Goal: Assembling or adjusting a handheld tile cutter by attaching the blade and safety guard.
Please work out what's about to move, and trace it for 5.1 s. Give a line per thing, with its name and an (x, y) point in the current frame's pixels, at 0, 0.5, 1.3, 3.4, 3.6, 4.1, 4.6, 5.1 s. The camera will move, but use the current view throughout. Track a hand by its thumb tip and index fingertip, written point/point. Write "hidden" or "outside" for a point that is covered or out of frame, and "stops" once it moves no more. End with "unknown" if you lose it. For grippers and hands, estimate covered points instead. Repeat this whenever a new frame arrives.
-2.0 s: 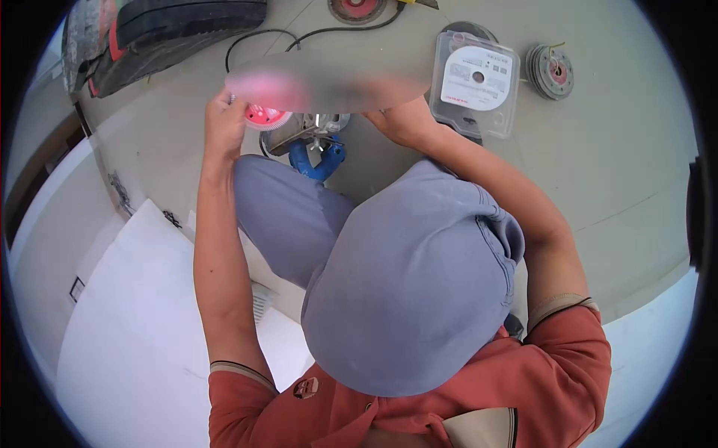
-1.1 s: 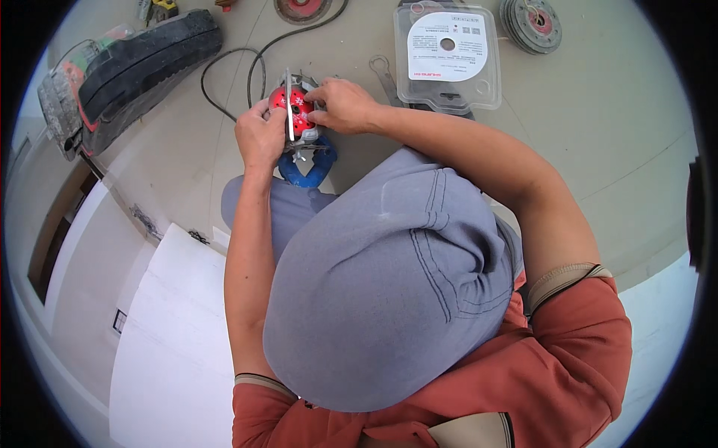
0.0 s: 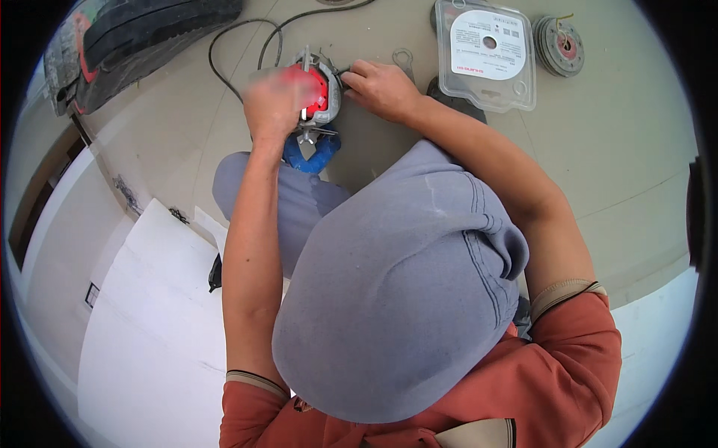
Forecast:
small dark metal flange nut: (343, 81) (357, 79) (355, 76) (313, 89) stops
right hand: (356, 91)/(352, 84) (363, 90)/(363, 80) (362, 86)/(359, 78) (320, 90)/(310, 81) (319, 88)/(313, 81) (318, 90)/(316, 81) (323, 91)/(329, 86) (320, 88)/(321, 82)

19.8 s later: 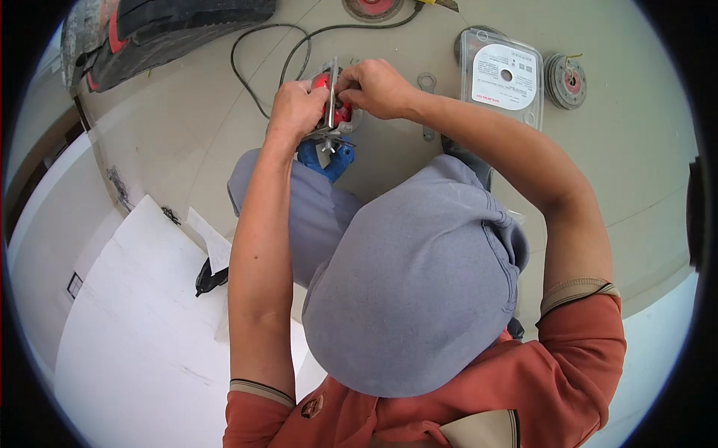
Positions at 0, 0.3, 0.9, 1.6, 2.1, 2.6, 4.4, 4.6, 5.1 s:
right hand: (344, 96)/(343, 93) (342, 98)/(351, 103) (339, 95)/(351, 101) (337, 94)/(349, 108) (339, 97)/(350, 108) (339, 95)/(351, 95) (352, 105)/(353, 100) (346, 106)/(341, 94) (336, 108)/(337, 92)

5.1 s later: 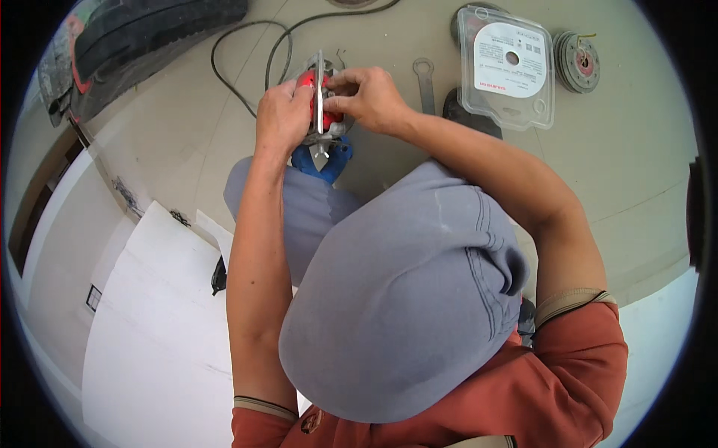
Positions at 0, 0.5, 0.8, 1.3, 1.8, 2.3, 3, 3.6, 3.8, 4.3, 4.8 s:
small dark metal flange nut: (328, 95) (328, 95) (327, 96) (327, 94) (327, 94) (320, 91) stops
left hand: (305, 88)/(303, 98) (306, 87)/(304, 97) (309, 86)/(305, 97) (319, 92)/(304, 81) (321, 102)/(319, 80) (316, 105)/(314, 91) (317, 105)/(312, 86) (315, 109)/(308, 87) (314, 106)/(308, 87) (314, 102)/(312, 85) (310, 101)/(309, 83)
right hand: (328, 105)/(328, 86) (330, 106)/(327, 85) (331, 107)/(327, 89) (332, 99)/(326, 89) (333, 100)/(325, 89) (324, 95)/(331, 95) (320, 99)/(327, 99) (308, 103)/(323, 109) (315, 101)/(327, 99) (310, 100)/(325, 107) (320, 96)/(322, 95)

